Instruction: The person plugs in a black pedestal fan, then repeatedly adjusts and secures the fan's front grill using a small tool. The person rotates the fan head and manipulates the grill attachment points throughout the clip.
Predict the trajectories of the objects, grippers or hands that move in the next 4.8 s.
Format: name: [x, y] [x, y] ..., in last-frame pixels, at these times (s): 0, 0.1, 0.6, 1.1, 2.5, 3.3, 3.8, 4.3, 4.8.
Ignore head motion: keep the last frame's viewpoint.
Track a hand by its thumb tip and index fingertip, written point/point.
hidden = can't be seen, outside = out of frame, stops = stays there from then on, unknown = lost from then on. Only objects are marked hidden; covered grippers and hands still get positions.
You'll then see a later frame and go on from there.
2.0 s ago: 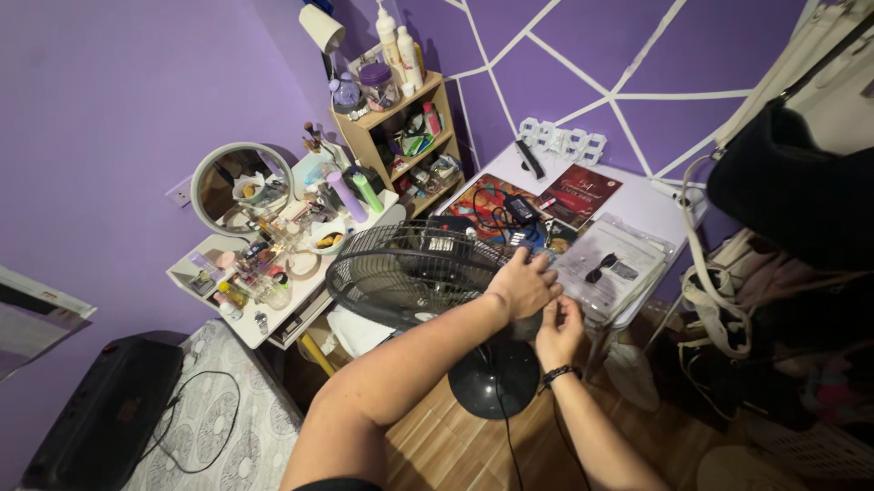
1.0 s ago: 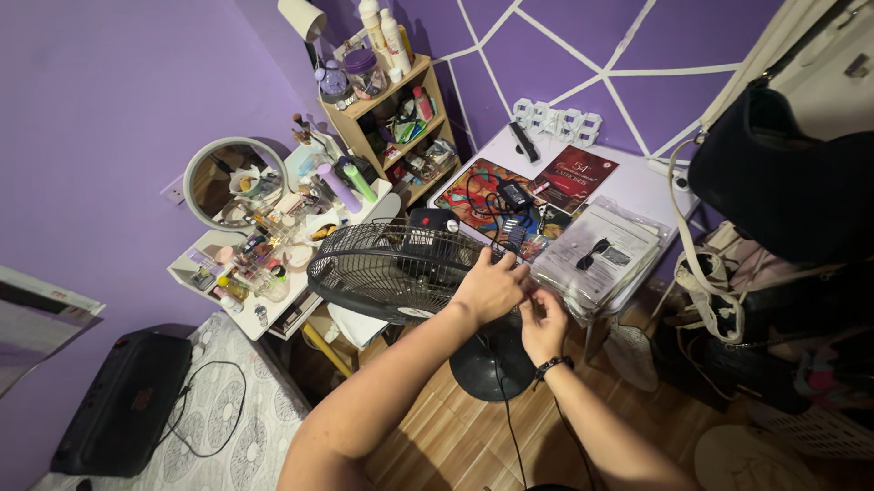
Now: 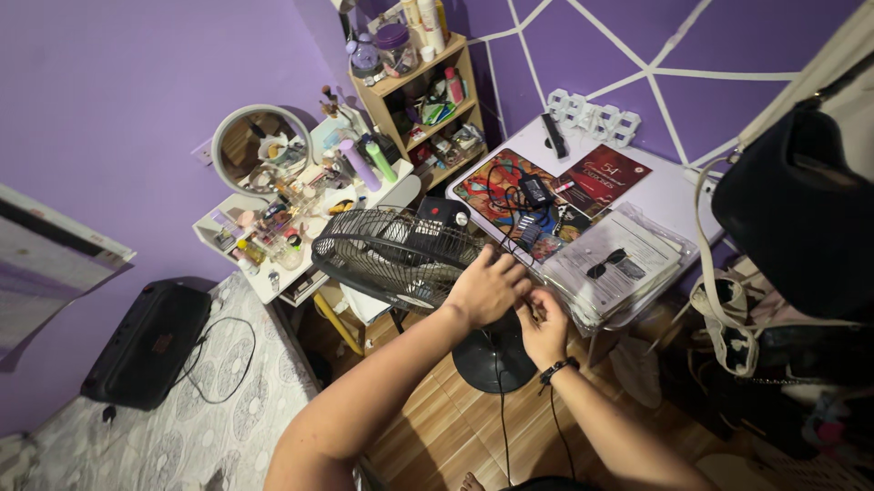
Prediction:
left hand: [516, 298]/[525, 282] [511, 292]/[517, 278] [477, 256]/[466, 238] [477, 255]/[463, 238] [477, 258]/[463, 241] [477, 280]/[467, 266] [518, 298]/[519, 294] [518, 299]/[531, 291] [514, 299]/[517, 284]
right hand: [515, 301]/[526, 296] [515, 298]/[524, 292] [513, 303]/[522, 297] [516, 304]/[523, 300] [517, 306]/[521, 300] [524, 304]/[526, 297] [533, 302]/[531, 294] [525, 307]/[526, 298] [535, 305]/[534, 293]

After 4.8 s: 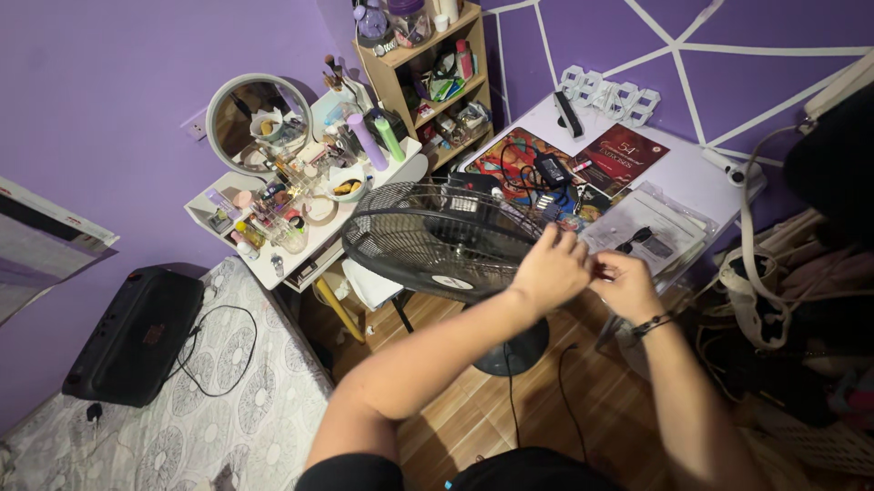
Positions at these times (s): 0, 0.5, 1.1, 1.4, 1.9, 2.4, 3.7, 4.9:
left hand: [577, 270]/[579, 255] [576, 276]/[579, 263] [578, 277]/[576, 261] [576, 271]/[573, 256] [574, 273]/[571, 263] [565, 273]/[562, 271] [566, 265]/[569, 258] [585, 267]/[583, 263]
right hand: [586, 279]/[585, 266] [596, 282]/[593, 274] [586, 288]/[582, 268] [582, 278]/[577, 265] [584, 276]/[576, 268] [574, 277]/[568, 268] [579, 268]/[581, 259] [597, 262]/[592, 262]

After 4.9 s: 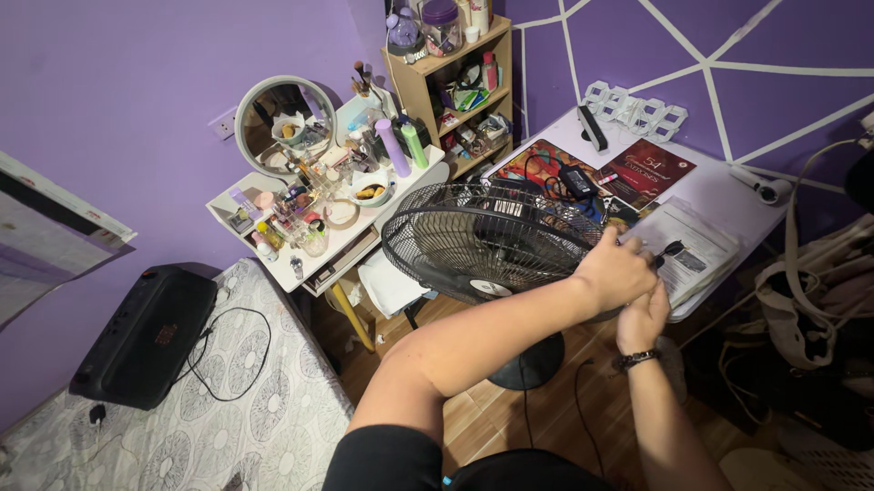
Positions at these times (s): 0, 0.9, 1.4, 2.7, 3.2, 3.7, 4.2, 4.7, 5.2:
black pedestal fan: [497, 248] [502, 244] [515, 245] [511, 259] [499, 261] [511, 260] stops
left hand: [636, 281]/[633, 277] [650, 287]/[642, 280] [613, 269]/[600, 253] [597, 276]/[565, 241] unknown
right hand: [640, 276]/[635, 277] [647, 284]/[648, 265] [630, 279]/[626, 266] [608, 295]/[608, 291] [607, 316]/[603, 296] [632, 305]/[627, 284] [619, 300]/[621, 285] [609, 290]/[609, 277] [613, 289]/[618, 283]

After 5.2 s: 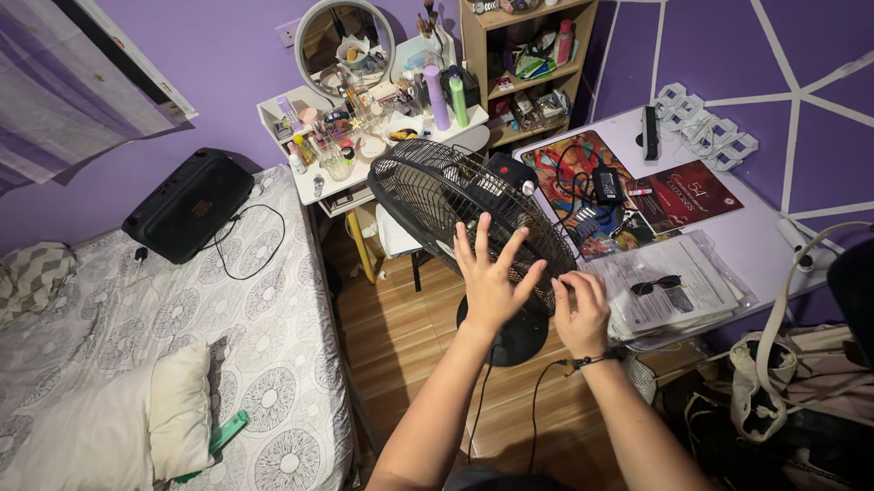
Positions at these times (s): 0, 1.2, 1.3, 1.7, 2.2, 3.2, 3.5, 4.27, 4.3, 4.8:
left hand: [542, 264]/[525, 231] [560, 290]/[561, 285] [560, 293]/[555, 289] [561, 281]/[560, 279] [564, 282]/[585, 283] [560, 283]/[578, 281] [561, 283]/[582, 281] [555, 280]/[563, 273] stops

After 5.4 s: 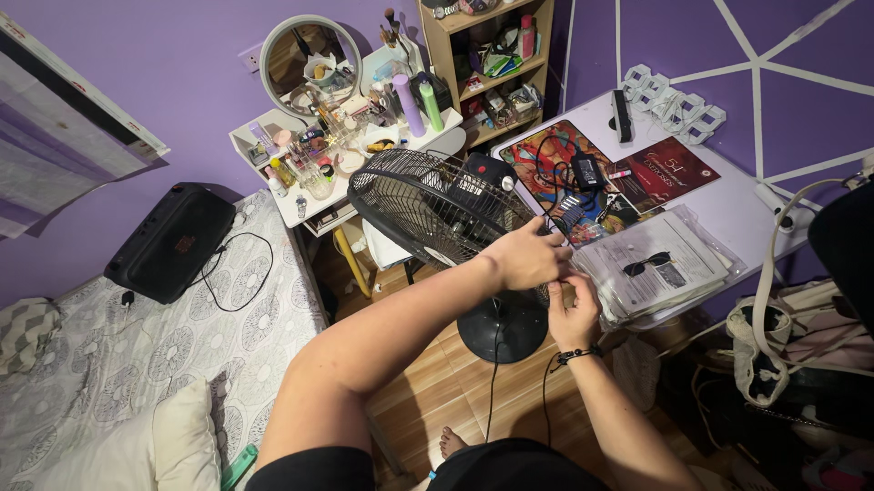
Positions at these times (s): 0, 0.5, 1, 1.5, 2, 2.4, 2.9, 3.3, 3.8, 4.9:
black pedestal fan: [452, 222] [454, 221] [453, 224] [450, 230] [450, 227] [451, 232] [449, 231] [450, 229] [441, 234] [462, 239]
left hand: [546, 276]/[554, 271] [547, 275]/[555, 270] [541, 272]/[553, 266] [536, 258]/[526, 231] [532, 247]/[507, 217] [528, 250]/[506, 233] [523, 246]/[503, 241] [523, 253]/[481, 227] [551, 301]/[486, 281] [544, 298]/[490, 293]
right hand: [550, 279]/[561, 276] [552, 279]/[562, 276] [547, 279]/[560, 273] [550, 276]/[557, 272] [553, 284]/[564, 267] [580, 297]/[581, 282] [567, 294]/[560, 287] [558, 290]/[565, 285] [553, 290]/[549, 283] [553, 305]/[540, 293]

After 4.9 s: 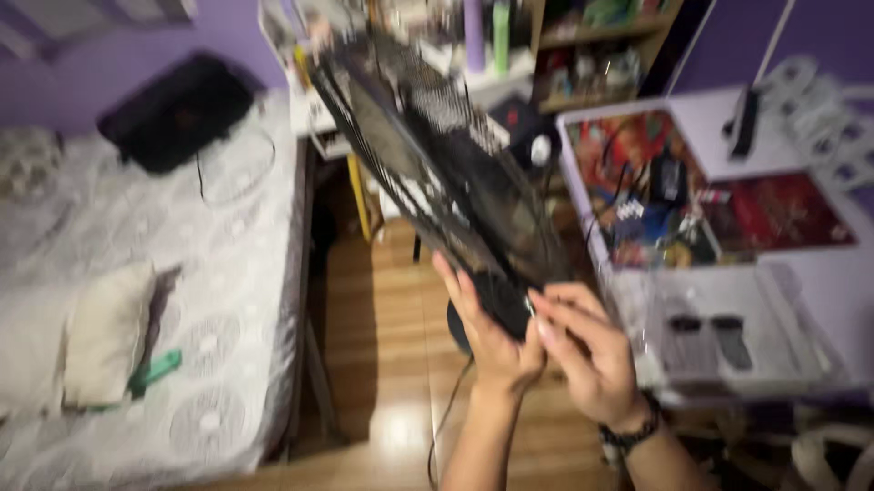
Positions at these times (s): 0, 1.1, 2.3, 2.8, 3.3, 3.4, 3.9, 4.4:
black pedestal fan: [444, 177] [440, 215] [467, 200] [453, 195] [433, 191] [447, 201] [505, 215] [508, 216]
left hand: [539, 311]/[455, 273] [541, 339]/[525, 335] [528, 292]/[545, 280] [490, 242]/[478, 186] [297, 85]/[310, 55] [307, 102]/[317, 68] [378, 196]/[383, 173] [395, 184]/[398, 179]
right hand: [551, 327]/[538, 302] [531, 325]/[543, 318] [536, 326]/[558, 308] [489, 312]/[551, 271] [532, 329]/[598, 287] [539, 337]/[612, 295] [573, 309]/[644, 308] [583, 323]/[627, 336]

